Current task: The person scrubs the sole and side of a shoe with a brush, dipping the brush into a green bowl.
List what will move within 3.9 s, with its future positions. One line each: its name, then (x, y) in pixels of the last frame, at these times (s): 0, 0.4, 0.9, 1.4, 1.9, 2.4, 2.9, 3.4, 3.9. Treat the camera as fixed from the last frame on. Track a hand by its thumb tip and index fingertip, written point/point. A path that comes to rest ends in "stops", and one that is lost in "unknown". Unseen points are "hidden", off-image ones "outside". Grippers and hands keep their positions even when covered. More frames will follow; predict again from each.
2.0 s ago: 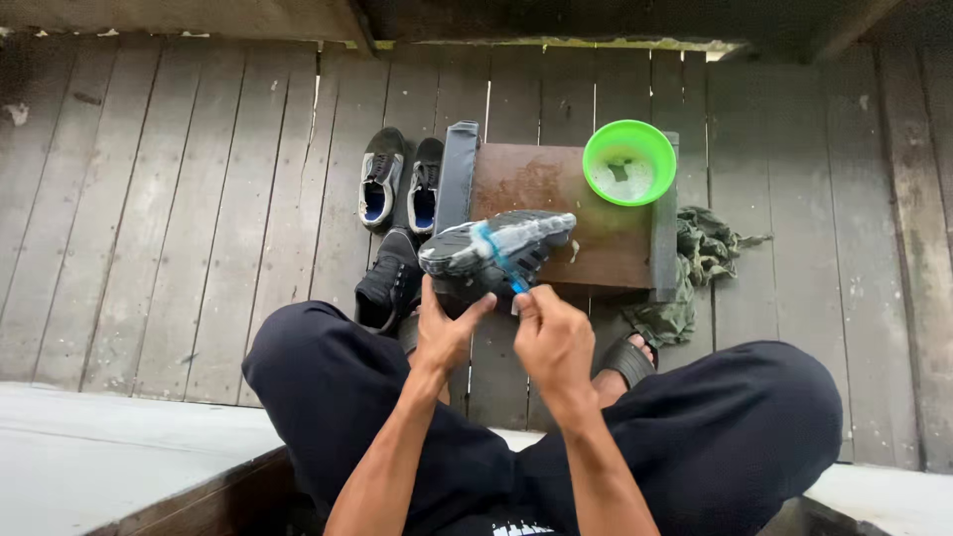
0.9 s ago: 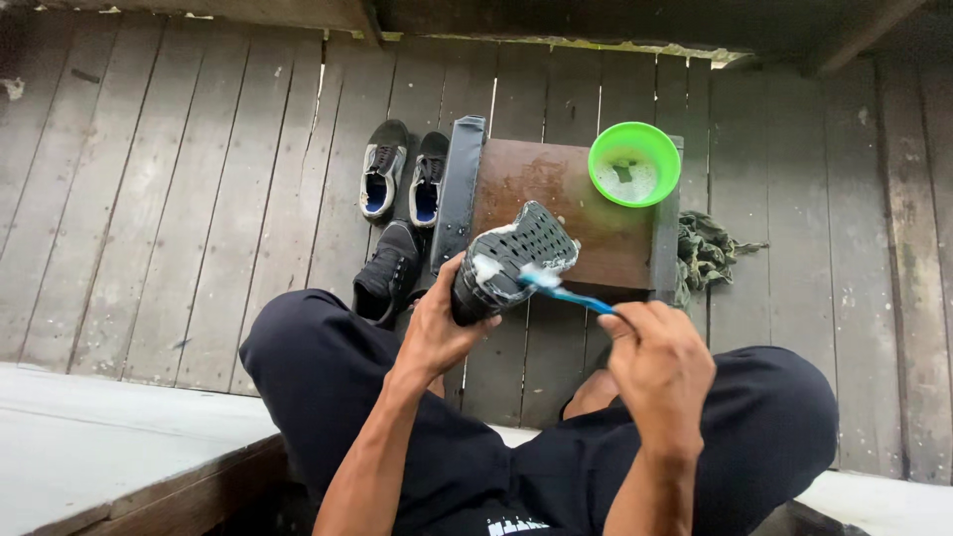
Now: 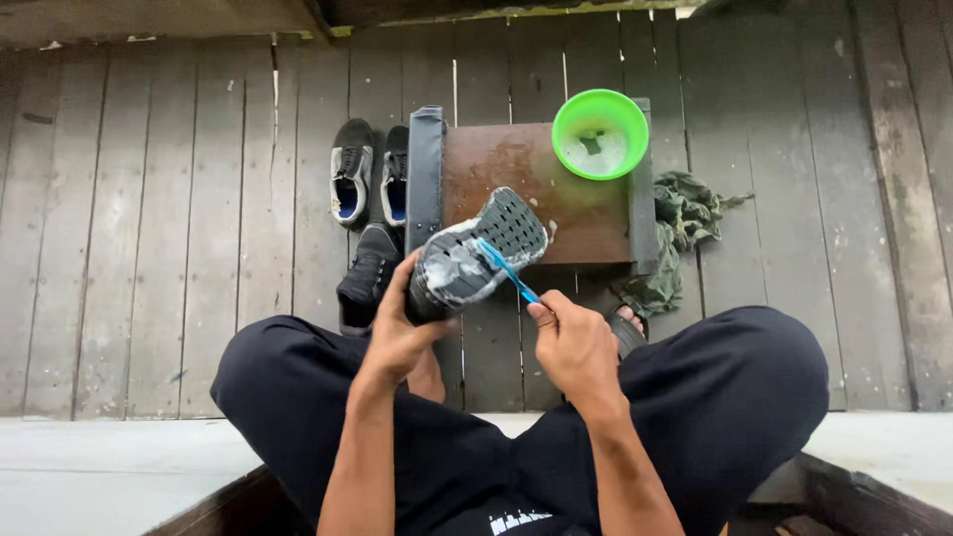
blue toothbrush: (508, 270) (510, 263) (478, 282) (501, 277) (471, 277) (496, 279) (473, 267) (476, 266) (490, 281)
left hand: (458, 325)/(426, 250) (407, 275)/(399, 240) (395, 265)/(398, 251) stops
right hand: (534, 302)/(540, 319) (534, 293)/(533, 305) (512, 296)/(522, 323) (527, 293)/(541, 317) (505, 290)/(519, 309) (524, 298)/(535, 313) (510, 278)/(521, 304) (502, 285)/(521, 308) (517, 298)/(521, 317)

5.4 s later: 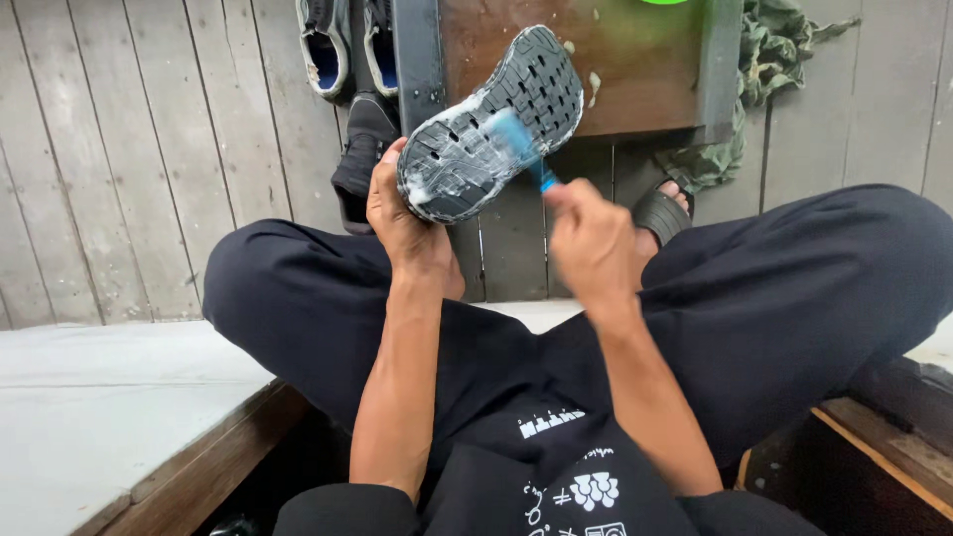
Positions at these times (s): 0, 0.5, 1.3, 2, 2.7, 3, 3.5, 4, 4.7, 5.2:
blue toothbrush: (529, 153) (531, 147) (524, 158) (528, 155) (542, 148) outside outside outside (568, 104) (546, 127)
right hand: (564, 188)/(551, 203) (561, 185)/(555, 209) (549, 196)/(543, 214) (555, 191)/(550, 209) (568, 190)/(557, 205) (712, 66)/(714, 53) (691, 11)/(705, 18) outside (605, 143)/(597, 151) (579, 164)/(580, 171)

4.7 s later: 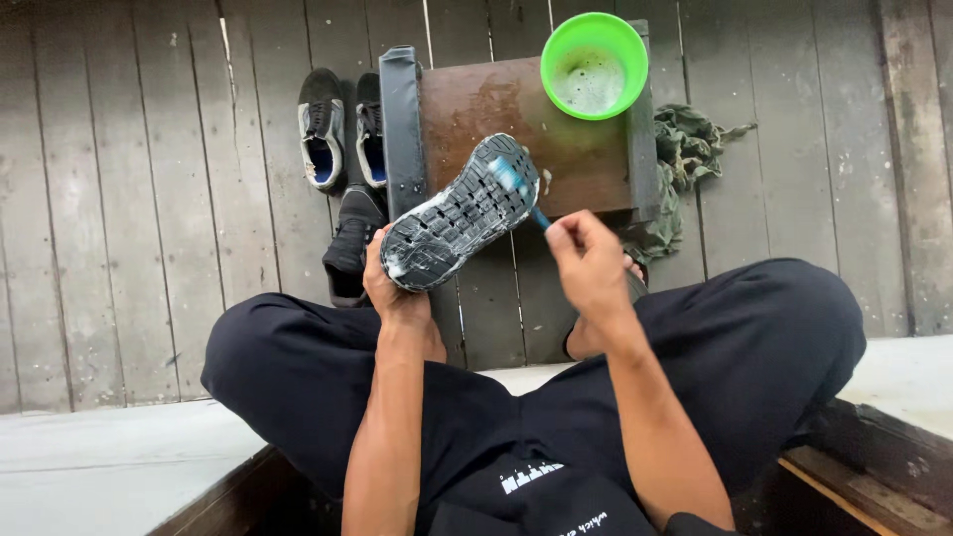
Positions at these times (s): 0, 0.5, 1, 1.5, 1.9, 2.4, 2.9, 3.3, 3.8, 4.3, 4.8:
black shoe with soapy treaded sole: (460, 214) (458, 211) (461, 217) (462, 214) (467, 214) (469, 212) (464, 214) (471, 204) (473, 209) (477, 209) (482, 208)
blue toothbrush: (524, 197) (508, 214) (514, 226) (508, 218) (514, 224) (509, 228) (498, 229) (507, 230) (503, 234) (502, 236) (473, 252)
left hand: (381, 230)/(392, 223) (377, 226)/(390, 224) (382, 231)/(394, 227) (388, 228)/(401, 229) (393, 230)/(403, 225) (394, 233)/(403, 228) (388, 228)/(399, 224) (400, 226)/(408, 225) stops
right hand: (555, 226)/(550, 232) (537, 243)/(538, 248) (536, 260)/(540, 264) (533, 250)/(535, 257) (540, 257)/(543, 263) (535, 260)/(538, 269) (522, 266)/(525, 272) (534, 263)/(539, 269) (531, 267)/(535, 275) (528, 271)/(532, 281) (501, 286)/(507, 295)

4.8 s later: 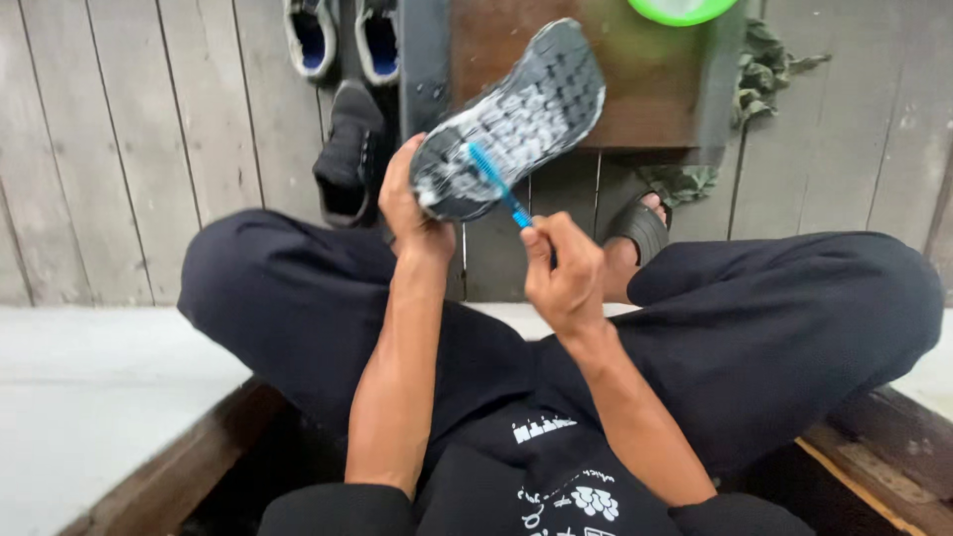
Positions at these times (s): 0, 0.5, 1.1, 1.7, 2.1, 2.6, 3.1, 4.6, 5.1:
blue toothbrush: (499, 185) (476, 203) (511, 177) (477, 208) (490, 216) (506, 200) (487, 199) (594, 151) (571, 145)
left hand: (410, 143)/(419, 138) (411, 140)/(416, 135) (420, 141)/(423, 136) (415, 144)/(417, 137) (417, 144)/(415, 137) (418, 144)/(417, 138) (409, 142)/(407, 137) (441, 107)/(450, 99) (435, 98)/(445, 100)
right hand: (530, 230)/(533, 239) (501, 241)/(505, 243) (532, 219)/(539, 230) (509, 241)/(514, 246) (522, 250)/(527, 255) (542, 233)/(542, 241) (528, 238)/(519, 251) (601, 198)/(589, 193) (586, 192)/(567, 197)

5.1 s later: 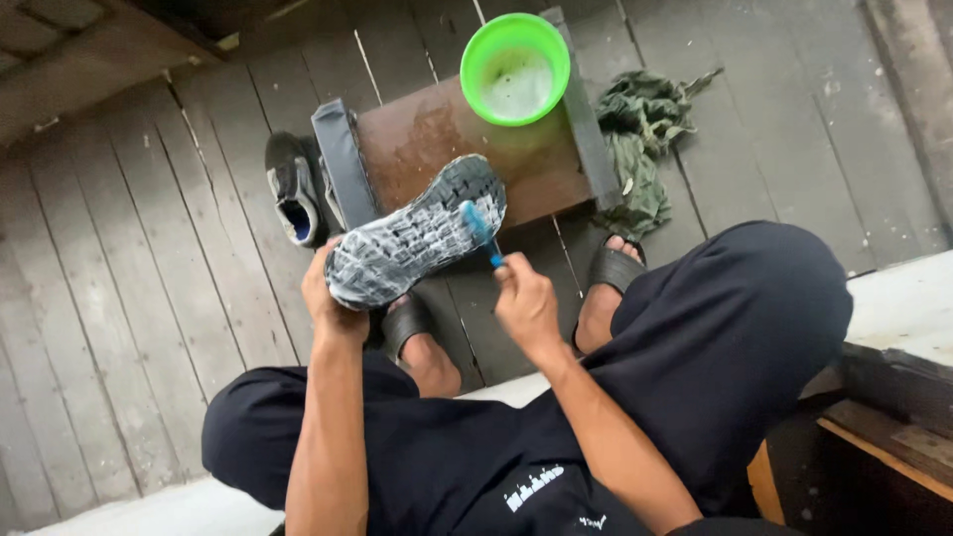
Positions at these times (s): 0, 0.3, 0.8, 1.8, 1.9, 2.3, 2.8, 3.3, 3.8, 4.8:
black shoe with soapy treaded sole: (417, 237) (415, 224) (423, 223) (412, 253) (416, 253) (415, 254) (415, 256) (412, 258) (412, 260) (396, 253)
blue toothbrush: (484, 235) (509, 220) (512, 219) (478, 234) (484, 230) (473, 235) (498, 225) (466, 241) (510, 220) (496, 238)
left hand: (349, 248)/(358, 246) (323, 231)/(343, 219) (309, 193)/(368, 207) (319, 257)/(339, 250) (320, 254)/(343, 250) (317, 261)/(341, 248) (318, 261)/(343, 240) (313, 270)/(335, 245) (313, 270)/(348, 247) (310, 270)/(343, 240)
right hand: (509, 267)/(500, 275) (520, 257)/(513, 262) (522, 255)/(511, 266) (501, 266)/(497, 281) (508, 259)/(504, 278) (499, 268)/(495, 277) (514, 262)/(503, 278) (487, 276)/(489, 287) (523, 251)/(516, 270) (514, 267)/(505, 288)

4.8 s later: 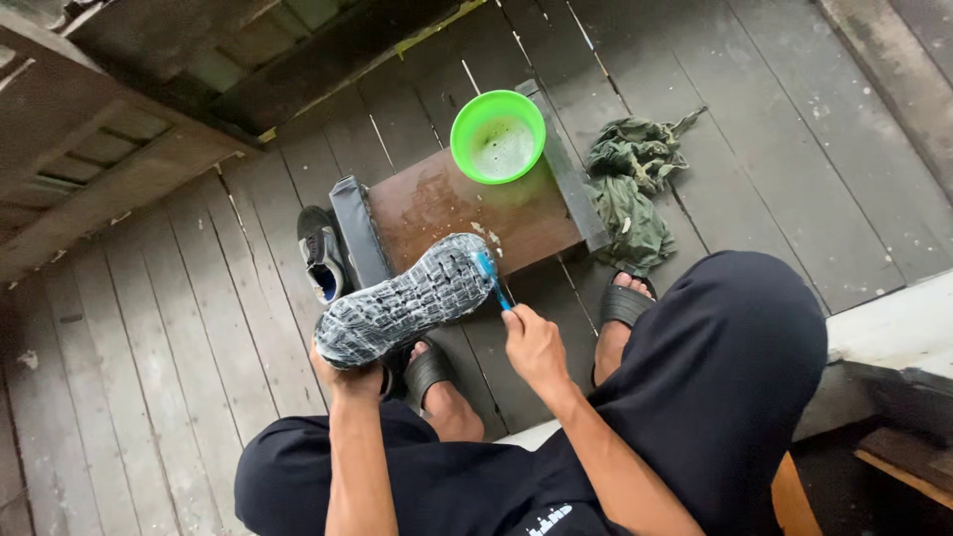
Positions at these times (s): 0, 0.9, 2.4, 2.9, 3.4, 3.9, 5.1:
blue toothbrush: (494, 281) (502, 283) (495, 272) (498, 263) (485, 281) (494, 266) (473, 293)
left hand: (327, 323)/(358, 294) (324, 323)/(354, 297) (321, 321)/(350, 301) (322, 324)/(351, 305) (316, 322)/(345, 303) (320, 327)/(349, 309) (314, 329)/(341, 314)
right hand: (514, 307)/(508, 328) (517, 313)/(519, 333) (515, 296)/(507, 318) (510, 292)/(510, 307) (505, 312)/(508, 327) (511, 297)/(512, 310) (497, 317)/(501, 334)

